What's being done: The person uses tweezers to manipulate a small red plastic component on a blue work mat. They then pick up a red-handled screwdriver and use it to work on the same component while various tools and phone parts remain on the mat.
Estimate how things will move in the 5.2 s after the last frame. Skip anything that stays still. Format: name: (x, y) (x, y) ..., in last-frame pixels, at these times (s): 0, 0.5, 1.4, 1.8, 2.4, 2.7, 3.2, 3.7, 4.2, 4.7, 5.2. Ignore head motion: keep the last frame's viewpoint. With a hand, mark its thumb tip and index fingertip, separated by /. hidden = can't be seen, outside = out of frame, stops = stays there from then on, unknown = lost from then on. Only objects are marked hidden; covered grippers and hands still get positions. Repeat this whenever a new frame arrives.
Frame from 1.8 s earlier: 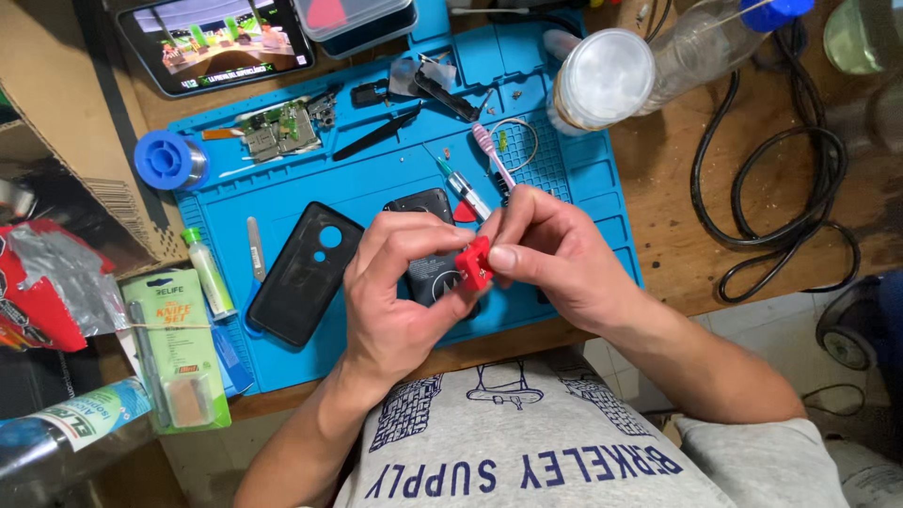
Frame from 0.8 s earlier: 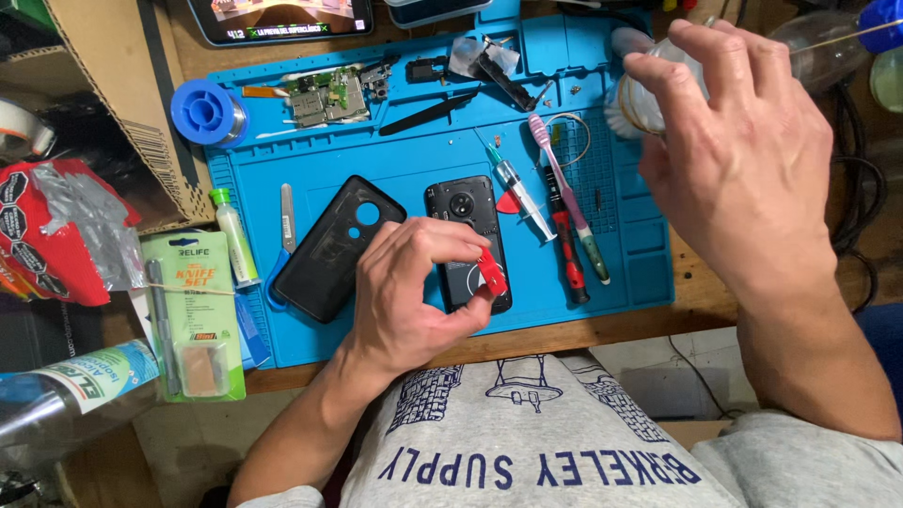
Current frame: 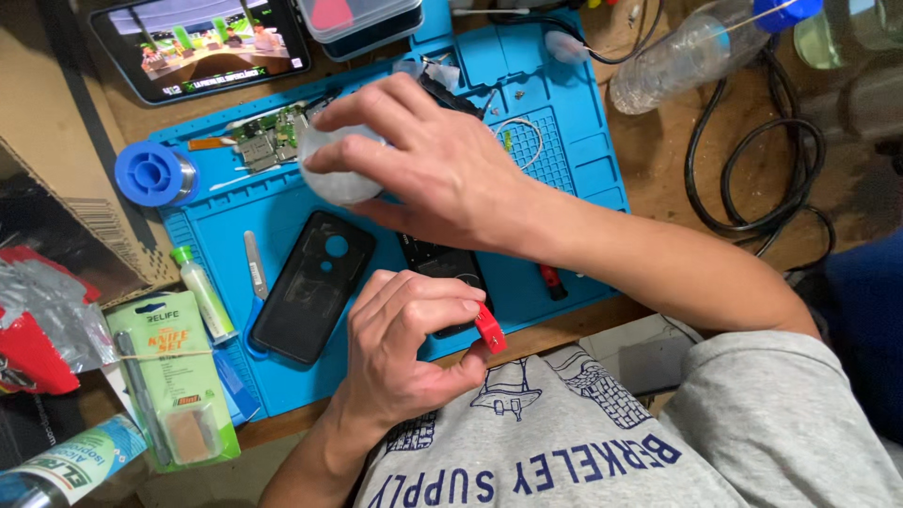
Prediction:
small red plastic block: (490, 329) (497, 344) (464, 357) (452, 366) (440, 370) (447, 348) (476, 278) (460, 268) (480, 253) stops
clear tub of cotton swabs: (340, 159) (344, 186) stops
pink desoldering wick spool: (564, 47) (564, 47) (564, 47) (564, 47) (583, 50) (642, 69) (643, 133) (518, 138) (511, 148) stops
left hand: (484, 333)/(473, 317) (490, 355)/(485, 328) (457, 380)/(456, 350) (450, 393)/(443, 357) (447, 395)/(435, 354) (457, 366)/(435, 331) (483, 297)/(453, 265) (470, 290)/(435, 263) (487, 267)/(459, 252) (490, 271)/(458, 260) (479, 273)/(454, 257)
right hand: (350, 199)/(319, 163) (574, 221)/(587, 213) (575, 318)/(593, 302) (594, 169)/(603, 134) (587, 69)/(604, 70) (658, 91)/(660, 89) (662, 154)/(664, 151) (524, 156)/(554, 158) (529, 276)/(528, 257) (497, 275)/(494, 258) (495, 267)/(494, 256)

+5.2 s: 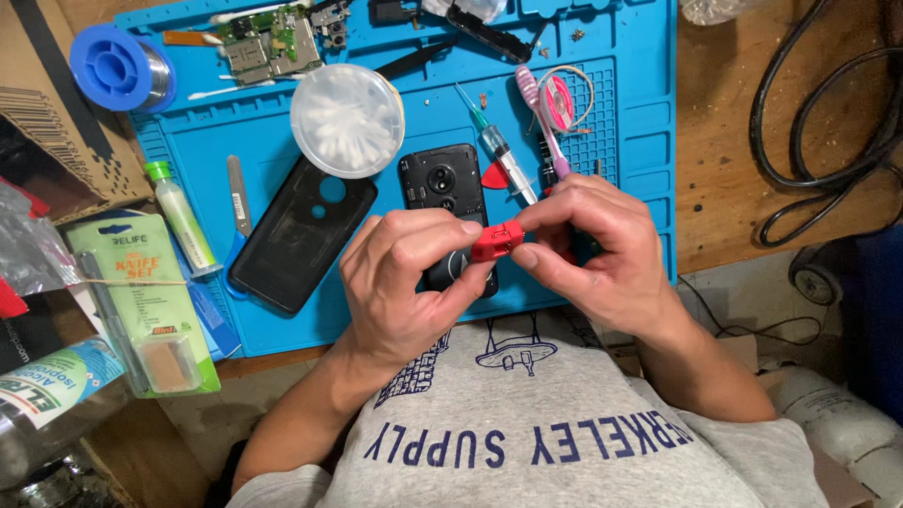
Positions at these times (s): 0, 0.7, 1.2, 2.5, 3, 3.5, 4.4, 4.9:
small red plastic block: (497, 240) (453, 244) (462, 248) (580, 200) (614, 174) (608, 185) (596, 173) (592, 173)
black curved tweezers: (413, 61) (413, 61) (407, 64) (863, 128) (739, 209) (709, 226) (704, 155) (734, 143)
left hand: (493, 255)/(468, 236) (456, 269)/(415, 241) (467, 276)/(422, 244) (574, 222)/(558, 184) (615, 199)/(593, 161) (603, 206)/(585, 166) (594, 190)/(575, 160) (591, 190)/(570, 159)
right hand: (513, 252)/(515, 237) (544, 199)/(566, 194) (470, 64)/(471, 71) (805, 134)/(794, 119) (738, 214)/(765, 195) (701, 231)/(743, 205) (694, 151)/(742, 161) (734, 134)/(776, 149)

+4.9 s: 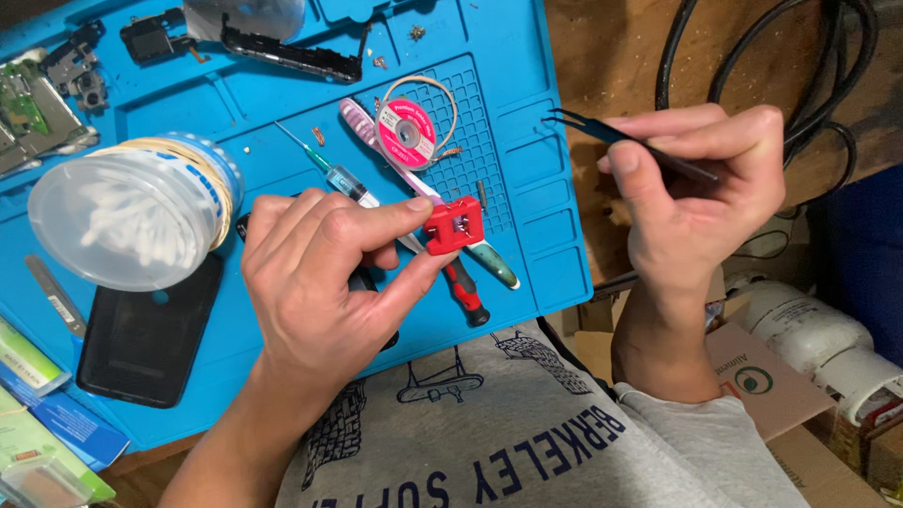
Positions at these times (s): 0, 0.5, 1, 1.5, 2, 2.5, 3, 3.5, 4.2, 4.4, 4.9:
small red plastic block: (454, 226) (453, 226) (450, 225) (461, 245) (461, 248) (463, 249) (467, 250) (468, 251) (466, 253) stops
black curved tweezers: (635, 144) (638, 143) (673, 142) (614, 101) (593, 145) (614, 138) (587, 149) (593, 129) (639, 112) (619, 119) (626, 115)
left hand: (458, 244)/(422, 215) (459, 246)/(422, 215) (457, 240)/(422, 214) (459, 257)/(424, 238) (460, 259)/(424, 241) (460, 260)/(426, 244) (468, 265)/(432, 241) (470, 264)/(430, 244) (466, 271)/(428, 244) stops
right hand: (624, 146)/(677, 157) (626, 137)/(675, 163) (673, 146)/(720, 158) (600, 113)/(588, 100) (598, 129)/(584, 100) (627, 132)/(614, 102) (617, 125)/(581, 104) (611, 106)/(601, 112) (623, 123)/(622, 105) (603, 138)/(606, 114) (602, 129)/(600, 113)

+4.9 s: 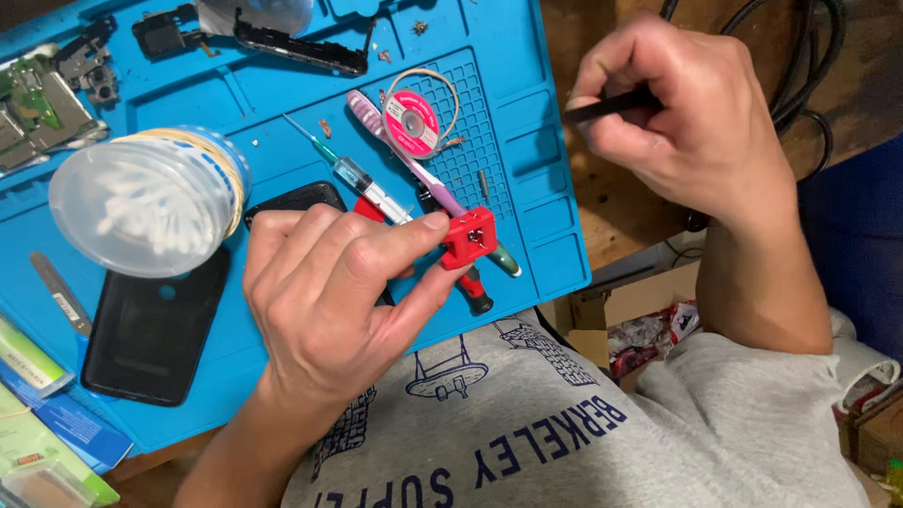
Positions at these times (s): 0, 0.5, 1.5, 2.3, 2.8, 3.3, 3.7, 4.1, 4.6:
black curved tweezers: (615, 104) (604, 102) (734, 146) (647, 206) (656, 204) (643, 208) (645, 208) (691, 138) (642, 101)
left hand: (471, 253)/(435, 230) (478, 250)/(440, 229) (468, 256)/(427, 221) (460, 279)/(416, 240) (469, 271)/(437, 235) (468, 264)/(443, 232) (475, 267)/(441, 233) (458, 256)/(432, 232) (457, 263)/(431, 230)
right hand: (593, 119)/(591, 103) (587, 120)/(598, 96) (727, 154)/(618, 179) (630, 227)/(658, 197) (623, 231)/(650, 197) (611, 231)/(645, 197) (610, 230)/(647, 198) (658, 144)/(698, 128) (609, 104)/(641, 93)

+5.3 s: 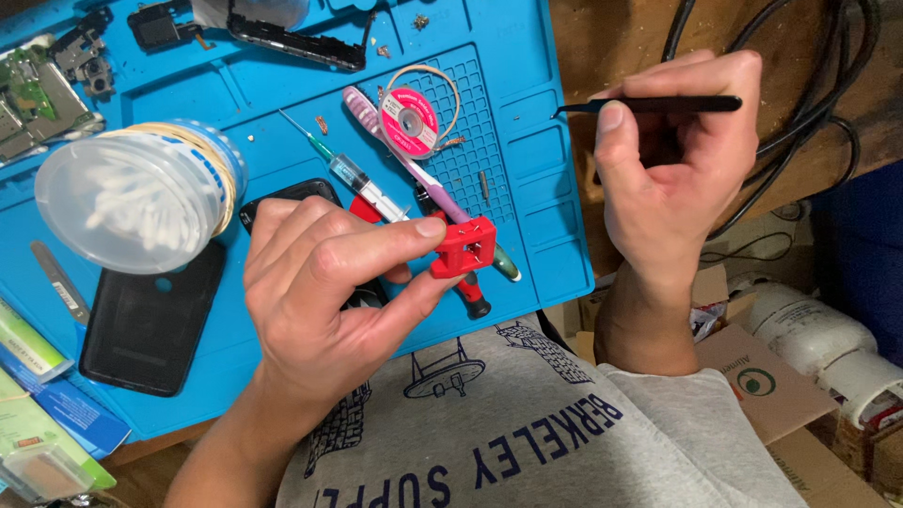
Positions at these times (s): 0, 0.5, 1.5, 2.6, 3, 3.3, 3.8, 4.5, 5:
black curved tweezers: (650, 104) (656, 102) (659, 232) (612, 225) (636, 205) (626, 130) (863, 150) (727, 207) (700, 207)
left hand: (459, 265)/(424, 235) (460, 255)/(428, 230) (468, 272)/(433, 229) (472, 249)/(461, 241) (472, 240)/(458, 233) (475, 239)/(450, 231) (464, 244)/(443, 233) (456, 243)/(436, 239) (468, 244)/(449, 238)
right hand: (618, 100)/(643, 99) (624, 94)/(652, 90) (653, 259)/(682, 225) (600, 239)/(618, 212) (627, 210)/(664, 192) (608, 129)/(640, 123) (879, 166)/(896, 146) (705, 206)/(730, 204) (687, 205)/(713, 214)

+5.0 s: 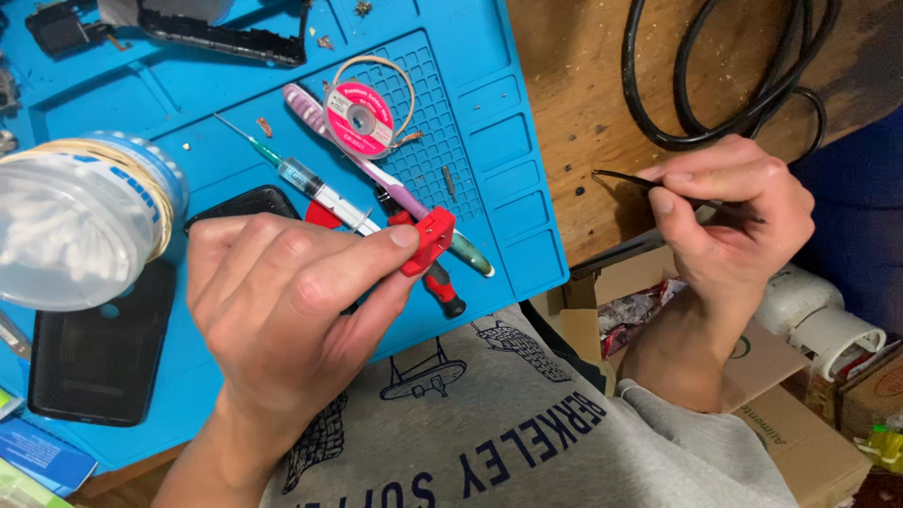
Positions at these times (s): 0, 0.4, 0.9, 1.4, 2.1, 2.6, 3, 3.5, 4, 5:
small red plastic block: (429, 241) (429, 243) (417, 247) (412, 249) (400, 257) (402, 255) (400, 255) (405, 253) (400, 248) (400, 218)
black curved tweezers: (670, 189) (644, 174) (581, 129) (578, 138) (585, 127) (598, 120) (601, 118) (605, 113) (612, 134) hidden
left hand: (432, 247)/(410, 244) (422, 247)/(410, 243) (422, 252)/(401, 245) (426, 246)/(392, 247) (411, 255)/(377, 258) (414, 253)/(378, 254) (416, 255)/(376, 254) (420, 247)/(381, 250) (413, 246)/(378, 245) (399, 222)/(392, 237)
right hand: (658, 188)/(684, 195) (621, 177)/(655, 173) (564, 130)/(593, 124) (561, 143)/(590, 140) (573, 126)/(598, 127) (587, 111)/(622, 114) (592, 111)/(625, 113) (597, 90)/(620, 109) (612, 126)/(626, 116) (617, 269)/(609, 233)

